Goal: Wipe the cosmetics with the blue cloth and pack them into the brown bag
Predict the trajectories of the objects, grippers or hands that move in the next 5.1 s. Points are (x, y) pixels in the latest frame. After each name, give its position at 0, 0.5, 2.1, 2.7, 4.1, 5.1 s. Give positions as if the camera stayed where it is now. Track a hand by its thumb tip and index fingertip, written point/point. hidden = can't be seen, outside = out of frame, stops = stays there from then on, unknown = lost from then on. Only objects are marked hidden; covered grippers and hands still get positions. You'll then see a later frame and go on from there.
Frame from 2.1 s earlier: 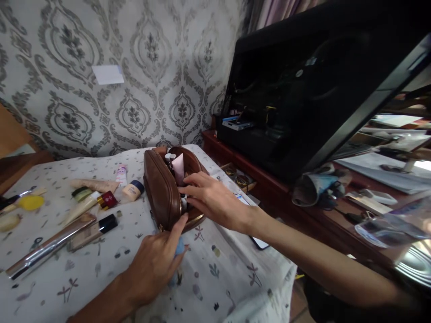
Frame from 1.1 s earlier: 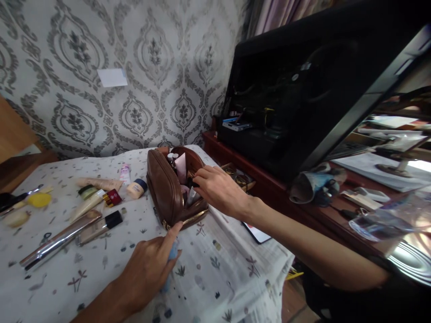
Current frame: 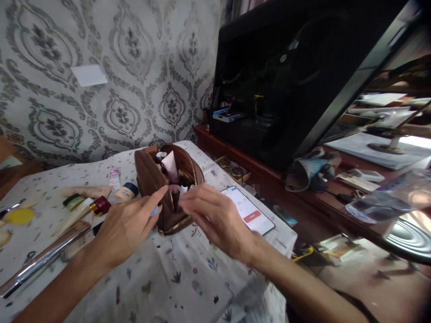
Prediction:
blue cloth: (155, 212) (156, 211) outside hidden (53, 248) (85, 267)
slim beige tube with silver cap: (19, 207) (19, 207) outside hidden (79, 210) (118, 235)
left hand: (161, 206)/(169, 187) (157, 210)/(168, 184) outside unknown
right hand: (186, 207)/(178, 211) (187, 249)/(197, 259) (82, 269)/(101, 273) (80, 270)/(101, 274) (87, 261)/(93, 256) (87, 258)/(104, 260)

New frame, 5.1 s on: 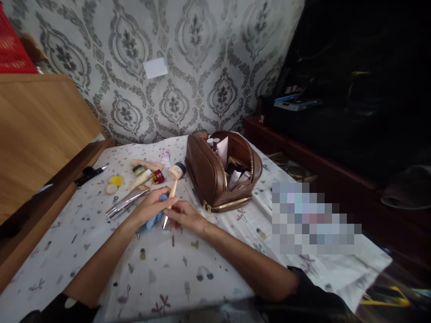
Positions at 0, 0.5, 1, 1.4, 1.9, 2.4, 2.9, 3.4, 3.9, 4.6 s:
blue cloth: (155, 215) (154, 216) (152, 216) (151, 216) (152, 217) (154, 218) (159, 222) (163, 223) (158, 224) (165, 225)
slim beige tube with silver cap: (170, 203) (153, 194) (150, 191) (153, 191) (153, 192) (153, 192) (160, 188) (168, 203) (164, 201) (172, 202)
right hand: (158, 209)/(165, 216) (157, 219)/(166, 207) (169, 197)/(173, 203) (166, 201)/(171, 195) (168, 195)/(172, 202) (168, 197)/(173, 205) (174, 191)/(178, 202) (167, 199)/(174, 209) (173, 192)/(178, 199) (168, 200)/(173, 202)

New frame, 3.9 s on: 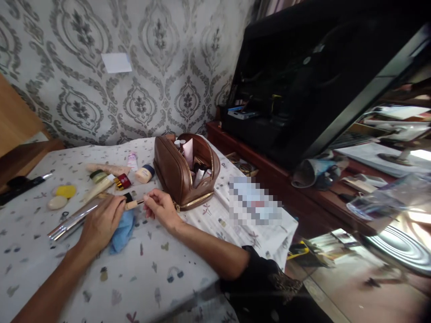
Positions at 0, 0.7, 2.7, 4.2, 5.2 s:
blue cloth: (123, 232) (131, 232) (122, 211) (114, 206) (111, 204)
slim beige tube with silver cap: (130, 205) (139, 206) (131, 206) (127, 202) (136, 209)
left hand: (125, 204)/(128, 203) (133, 205)/(135, 204) (123, 199)/(115, 194) (113, 196)/(107, 189) (102, 190)/(98, 190)
right hand: (139, 195)/(145, 201) (133, 203)/(140, 205) (126, 214)/(132, 210) (129, 211)/(137, 207) (133, 204)/(135, 214)

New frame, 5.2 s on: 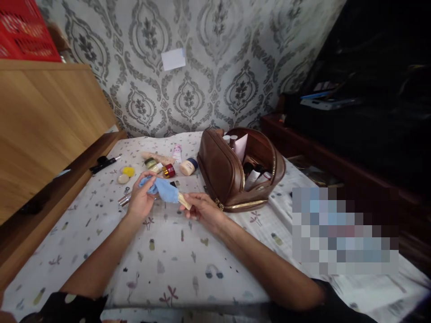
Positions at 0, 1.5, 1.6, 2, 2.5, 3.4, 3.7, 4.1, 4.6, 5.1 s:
blue cloth: (162, 189) (164, 222) (165, 222) (167, 221) (164, 221) (165, 221) (161, 221) (164, 224) (193, 210) (212, 186)
slim beige tube with silver cap: (182, 199) (182, 204) (182, 205) (183, 204) (183, 206) (180, 212) (178, 212) (187, 213) (230, 215) (331, 176)
left hand: (157, 176)/(153, 176) (181, 208)/(181, 201) (182, 209)/(181, 200) (183, 209)/(179, 199) (177, 218)/(178, 202) (178, 210)/(182, 191) (176, 212)/(184, 191) (180, 217)/(183, 196) (215, 194)/(202, 192) (227, 173)/(213, 170)
right hand: (181, 194)/(180, 203) (185, 190)/(183, 194) (184, 191)/(183, 195) (184, 191)/(187, 197) (187, 186)/(194, 194) (185, 201)/(181, 197) (188, 198)/(186, 198) (203, 195)/(210, 197) (262, 229)/(258, 221) (368, 198)/(388, 180)

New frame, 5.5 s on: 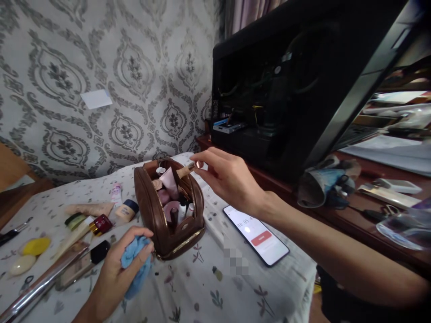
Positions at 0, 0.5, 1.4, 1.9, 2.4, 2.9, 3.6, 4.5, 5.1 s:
blue cloth: (137, 261) (140, 276) (104, 264) (47, 252) (54, 267) (63, 289) (64, 277) (111, 281) (99, 272)
slim beige tube with silver cap: (187, 170) (176, 177) hidden hidden hidden hidden hidden hidden hidden
wide pale yellow tube with white cap: (74, 237) (74, 237) (74, 237) (74, 237) (78, 238) (83, 240) (118, 275) (114, 256) (117, 284)
left hand: (151, 245)/(148, 240) (156, 260)/(157, 258) (118, 245)/(120, 242) (53, 235)/(55, 231) unknown
right hand: (196, 167)/(189, 163) (179, 171)/(175, 169) (149, 270)/(172, 278) (117, 295)/(109, 292) (116, 281)/(106, 282) (102, 272)/(105, 257) (117, 244)/(107, 263) (122, 237)/(116, 258) (117, 251)/(118, 251)

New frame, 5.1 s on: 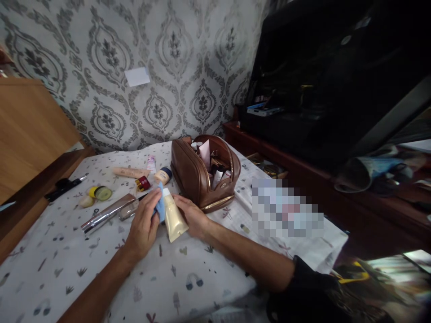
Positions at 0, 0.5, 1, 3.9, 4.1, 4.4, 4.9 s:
blue cloth: (160, 205) (168, 212) (170, 214) hidden (150, 213) (150, 211) (146, 207)
wide pale yellow tube with white cap: (173, 216) (177, 216) (183, 219) (180, 222) (183, 221) (182, 226) (180, 227)
left hand: (156, 211)/(162, 192) (166, 222)/(179, 211) (168, 226)/(182, 216) unknown
right hand: (170, 196)/(167, 199) (170, 195)/(167, 200) (165, 197)/(169, 208) (166, 219)/(160, 211) (171, 214)/(165, 208) (162, 210)/(161, 212) (164, 221)/(159, 215)

